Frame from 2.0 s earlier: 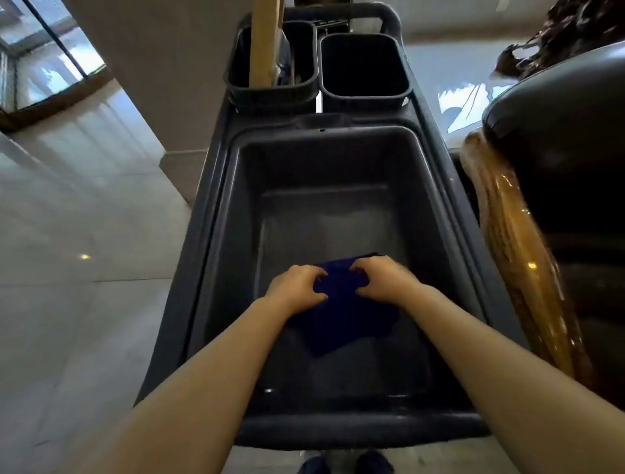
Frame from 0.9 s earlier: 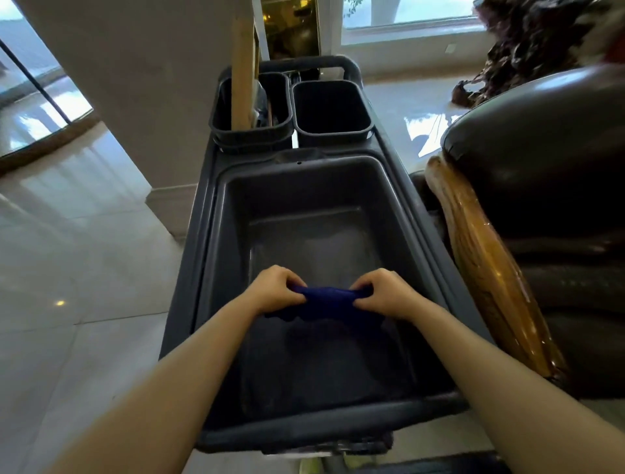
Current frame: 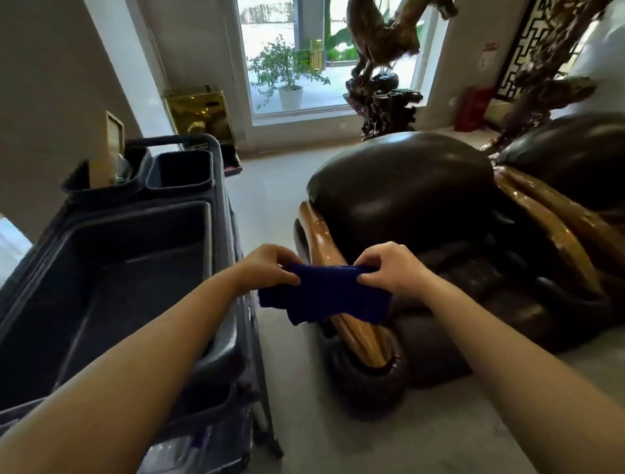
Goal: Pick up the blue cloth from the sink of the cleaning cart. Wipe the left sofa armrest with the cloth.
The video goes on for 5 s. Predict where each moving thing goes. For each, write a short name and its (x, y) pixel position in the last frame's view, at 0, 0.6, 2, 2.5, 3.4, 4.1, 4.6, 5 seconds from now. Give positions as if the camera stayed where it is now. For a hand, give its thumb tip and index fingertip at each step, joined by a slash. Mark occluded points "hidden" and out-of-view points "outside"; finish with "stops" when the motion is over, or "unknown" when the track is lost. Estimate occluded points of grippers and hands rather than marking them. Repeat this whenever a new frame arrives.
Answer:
blue cloth: (327, 291) (395, 310) (376, 320) (369, 310) (335, 242) (332, 234) (327, 226) (324, 223)
left hand: (297, 280)/(306, 270) (368, 313)/(374, 305) (349, 308)/(338, 296) (359, 304)/(346, 294) (328, 238)/(316, 231) (327, 243)/(323, 228) (321, 232)/(317, 219) (317, 226)/(315, 217)
right hand: (356, 279)/(352, 273) (410, 311)/(405, 301) (380, 311)/(380, 294) (367, 300)/(371, 288) (334, 237)/(340, 226) (334, 243)/(336, 230) (330, 231)/(326, 217) (326, 223)/(322, 215)

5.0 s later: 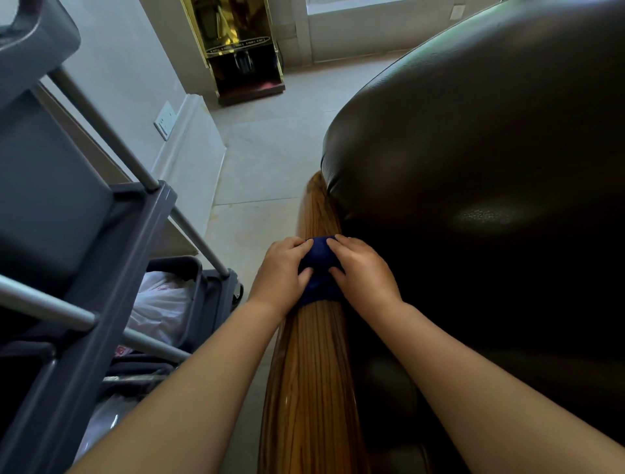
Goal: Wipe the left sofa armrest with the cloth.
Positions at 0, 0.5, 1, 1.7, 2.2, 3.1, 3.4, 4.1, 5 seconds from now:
blue cloth: (320, 269) (317, 301) (315, 298) (311, 291) (318, 293) (309, 320) (300, 332) (291, 325) hidden
left hand: (308, 264)/(309, 234) (305, 291)/(311, 262) (308, 312)/(306, 272) (310, 304)/(292, 264) (300, 318)/(298, 275) (296, 375)/(277, 318) (273, 368)/(271, 328) (281, 342)/(278, 310) unknown
right hand: (333, 261)/(330, 231) (338, 291)/(325, 258) (330, 273)/(355, 245) (322, 245)/(348, 216) (306, 218)/(316, 185) (262, 264)/(258, 242) (290, 260)/(279, 220) (310, 298)/(283, 285) unknown

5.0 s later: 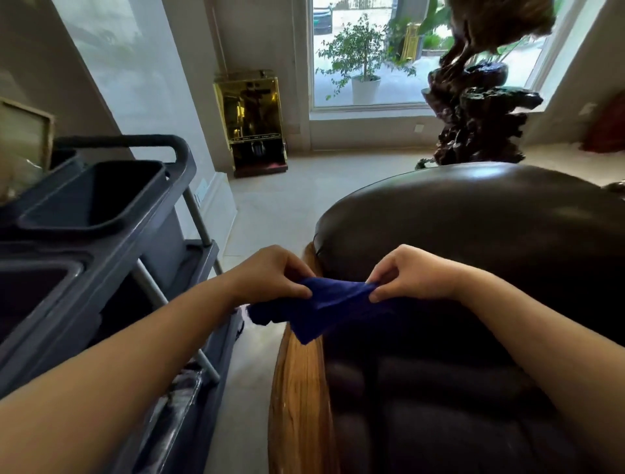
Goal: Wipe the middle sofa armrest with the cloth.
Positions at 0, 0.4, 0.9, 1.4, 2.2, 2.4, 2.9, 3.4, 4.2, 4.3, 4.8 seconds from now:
blue cloth: (327, 306) outside hidden hidden outside outside outside outside outside outside outside
left hand: (311, 293)/(321, 287) (574, 362)/(596, 353) unknown
right hand: (368, 299)/(363, 295) outside unknown

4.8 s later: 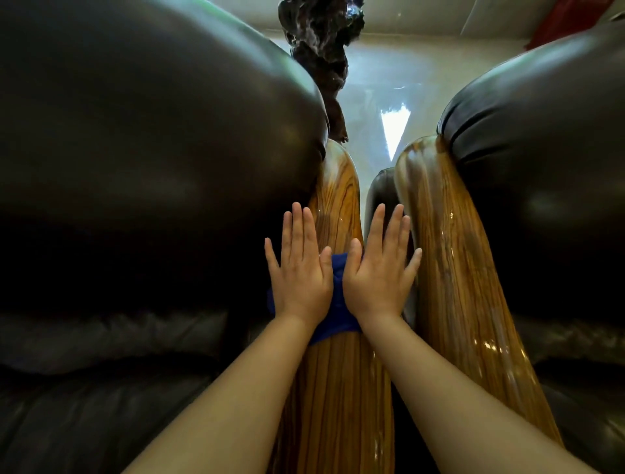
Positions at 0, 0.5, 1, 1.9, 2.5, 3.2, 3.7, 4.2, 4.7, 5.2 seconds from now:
blue cloth: (337, 296) (334, 286) (333, 244) (338, 224) (340, 268) (336, 255) (327, 238) (326, 241) (329, 287) (337, 355)
left hand: (325, 247)/(301, 210) (327, 320)/(315, 276) (330, 261)/(323, 225) (327, 214)/(322, 186) (322, 268)/(329, 232) (339, 274)/(320, 232) (346, 289)/(323, 243) (344, 303)/(328, 251) (369, 370)/(321, 300) (334, 430)/(326, 364)
right hand: (356, 240)/(383, 207) (346, 294)/(357, 255) (349, 246)/(353, 217) (341, 210)/(350, 190) (352, 265)/(350, 227) (351, 213)/(373, 190) (329, 181)/(352, 159) (311, 195)/(329, 154) (307, 233)/(313, 196) (340, 291)/(316, 254)

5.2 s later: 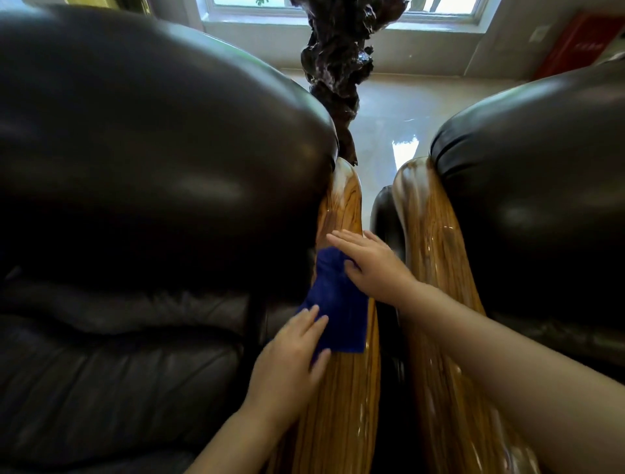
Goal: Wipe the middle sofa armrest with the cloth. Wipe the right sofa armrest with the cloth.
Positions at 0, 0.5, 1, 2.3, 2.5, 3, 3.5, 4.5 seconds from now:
blue cloth: (338, 301) (339, 299) (347, 292) outside outside outside outside outside
left hand: (334, 347)/(330, 303) (326, 325)/(324, 281) (315, 280)/(326, 270) outside outside outside outside (500, 471)/(479, 423)
right hand: (342, 260)/(325, 233) (350, 282)/(322, 265) (377, 275)/(372, 268) outside outside outside outside outside/(542, 438)

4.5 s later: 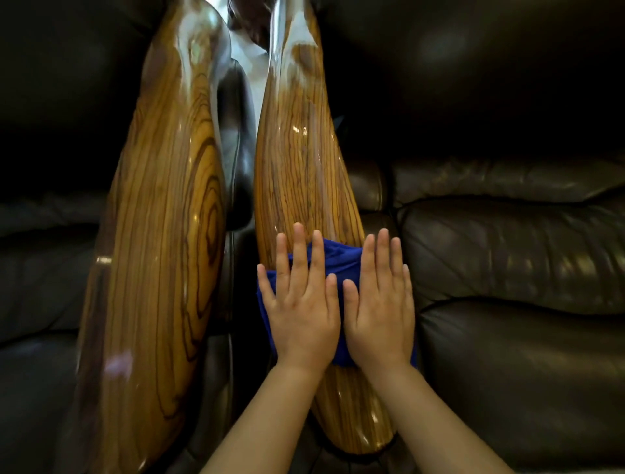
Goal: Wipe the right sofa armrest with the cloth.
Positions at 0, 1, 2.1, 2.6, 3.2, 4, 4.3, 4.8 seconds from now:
blue cloth: (338, 301) (296, 91) (298, 39) (296, 40) (305, 72) outside hidden hidden
left hand: (326, 273)/(308, 234) (284, 68)/(263, 39) (290, 48)/(292, 11) (292, 41)/(289, 9) (292, 64)/(298, 50) outside unknown
right hand: (350, 275)/(373, 237) (302, 64)/(318, 40) (311, 44)/(310, 9) (308, 40)/(310, 12) (318, 70)/(315, 53) outside unknown

